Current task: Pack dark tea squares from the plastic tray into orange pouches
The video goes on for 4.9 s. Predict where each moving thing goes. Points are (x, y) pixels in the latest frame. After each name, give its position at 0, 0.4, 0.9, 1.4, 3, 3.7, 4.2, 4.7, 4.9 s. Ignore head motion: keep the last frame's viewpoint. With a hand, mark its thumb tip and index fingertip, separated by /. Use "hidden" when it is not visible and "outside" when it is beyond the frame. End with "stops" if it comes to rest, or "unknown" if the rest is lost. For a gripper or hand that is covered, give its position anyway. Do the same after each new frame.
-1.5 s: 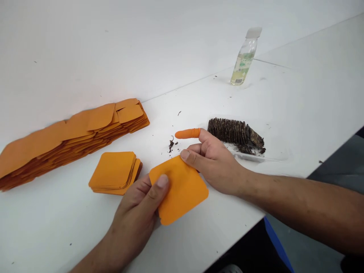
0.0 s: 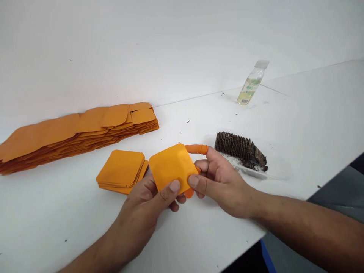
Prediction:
orange foil-lined pouch: (173, 170) (170, 172) (170, 170) (184, 188) (188, 205) (178, 206) (178, 210) (177, 214) (180, 215)
dark tea square: (259, 156) (259, 156) (259, 156) (259, 156) (259, 156) (259, 156) (259, 156) (257, 155) (268, 144)
left hand: (179, 178)/(184, 190) (175, 176)/(175, 203) (180, 175)/(189, 196) (169, 165)/(173, 191) (182, 211)/(195, 192) (172, 215)/(183, 185) unknown
right hand: (187, 178)/(183, 154) (184, 202)/(180, 155) (187, 188)/(181, 157) (187, 186)/(186, 158) (191, 208)/(180, 158) (218, 177)/(217, 137) (270, 158)/(260, 129) (264, 156)/(244, 131) (276, 145)/(260, 118)

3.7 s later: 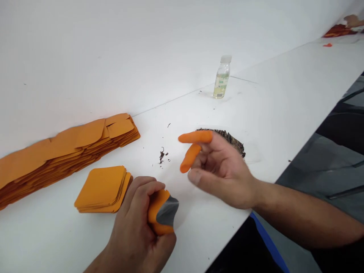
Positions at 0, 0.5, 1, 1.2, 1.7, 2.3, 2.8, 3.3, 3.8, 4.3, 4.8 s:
orange foil-lined pouch: (162, 212) (162, 216) (161, 221) (162, 222) (159, 211) (162, 207) (163, 204) (167, 198) (153, 191) hidden hidden
dark tea square: (237, 145) (237, 145) (234, 145) (240, 133) (184, 201) (183, 202) hidden hidden hidden hidden hidden
right hand: (185, 177)/(181, 139) (243, 146)/(230, 121) (239, 145)/(219, 125) (246, 133)/(229, 111) (189, 195)/(191, 162) (190, 202)/(179, 165) (175, 198)/(166, 169) (179, 186)/(159, 163) (159, 168)/(160, 154) (153, 194)/(149, 179) (158, 193)/(150, 182)

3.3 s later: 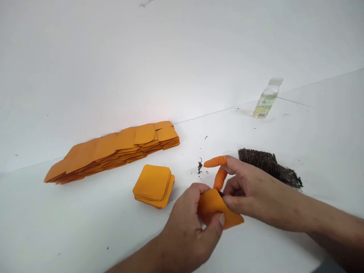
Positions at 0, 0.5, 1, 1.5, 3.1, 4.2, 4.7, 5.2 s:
orange foil-lined pouch: (218, 209) (203, 197) hidden hidden (96, 165) stops
orange foil-lined pouch: (152, 182) (152, 182) (152, 182) (152, 182) hidden (215, 207) (211, 193) (208, 191)
left hand: (222, 220)/(215, 205) (215, 197)/(209, 198) unknown
right hand: (227, 201)/(207, 172) (216, 177)/(210, 164) (198, 200)/(192, 184) (200, 201)/(191, 188) (200, 192)/(195, 179) (210, 175)/(203, 161) (208, 175)/(202, 165) (209, 173)/(203, 167)

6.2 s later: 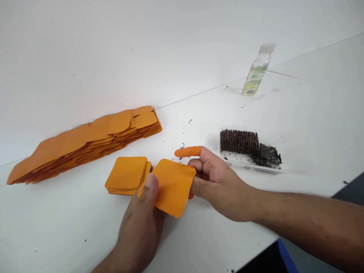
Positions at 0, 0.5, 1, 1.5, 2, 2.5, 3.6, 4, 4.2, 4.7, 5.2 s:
orange foil-lined pouch: (169, 187) (187, 190) (191, 203) (186, 205) (195, 213) (190, 212) (187, 211) (186, 211) (185, 206) (183, 202) (184, 194)
dark tea square: (268, 153) (268, 153) (268, 153) (268, 153) (268, 153) (268, 153) (268, 153) (265, 150) (281, 139) (199, 197) hidden
left hand: (161, 170)/(176, 178) (177, 183)/(184, 209) (190, 204)/(192, 173) (180, 209)/(184, 189) (188, 214)/(199, 184) (188, 206)/(193, 185) unknown
right hand: (178, 182)/(177, 159) (174, 190)/(175, 171) (186, 218)/(185, 185) (188, 199)/(177, 163) (194, 209)/(177, 171) (179, 207)/(177, 166) (280, 154)/(254, 119) (270, 154)/(241, 117) (275, 149)/(279, 98) (195, 214)/(202, 166) (200, 227)/(196, 187)

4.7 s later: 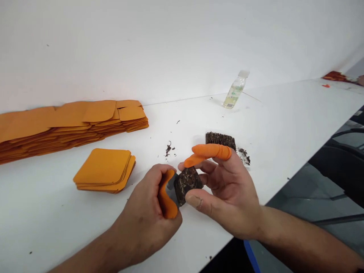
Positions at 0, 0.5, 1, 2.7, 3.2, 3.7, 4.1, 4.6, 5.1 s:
orange foil-lined pouch: (169, 194) (171, 186) (176, 186) (50, 103) (66, 104) (70, 109) (74, 105) stops
orange foil-lined pouch: (102, 166) (102, 166) (102, 166) (102, 166) (102, 166) (102, 166) (105, 168) (86, 167) (154, 171)
left hand: (172, 203)/(176, 180) (181, 198)/(168, 174) (174, 181)/(173, 185) (37, 87)/(22, 84) (64, 92)/(54, 88) (81, 106)/(72, 104) (115, 167)/(87, 159) (94, 164)/(71, 175) (138, 159)/(130, 182)
right hand: (185, 198)/(196, 153) (188, 212)/(191, 168) (189, 172)/(170, 146) unknown

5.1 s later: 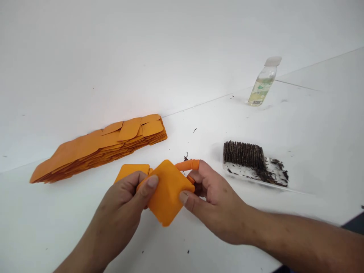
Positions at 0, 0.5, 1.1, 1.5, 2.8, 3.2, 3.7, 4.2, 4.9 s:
orange foil-lined pouch: (167, 192) (181, 195) (187, 191) (177, 190) (193, 197) (195, 211) (184, 216) (186, 209) (191, 219)
left hand: (154, 178)/(151, 197) (178, 193)/(180, 206) (181, 200)/(186, 213) (174, 189)/(182, 205) (182, 196)/(195, 232) (190, 207)/(182, 191) (189, 211)/(194, 199) (189, 205)/(191, 195) (194, 219)/(197, 202)
right hand: (181, 190)/(176, 172) (188, 174)/(186, 159) (190, 169)/(189, 155) (183, 177)/(185, 162) (183, 201)/(187, 172) (197, 220)/(184, 177) (192, 221)/(180, 169) (266, 162)/(255, 128) (272, 163)/(249, 133)

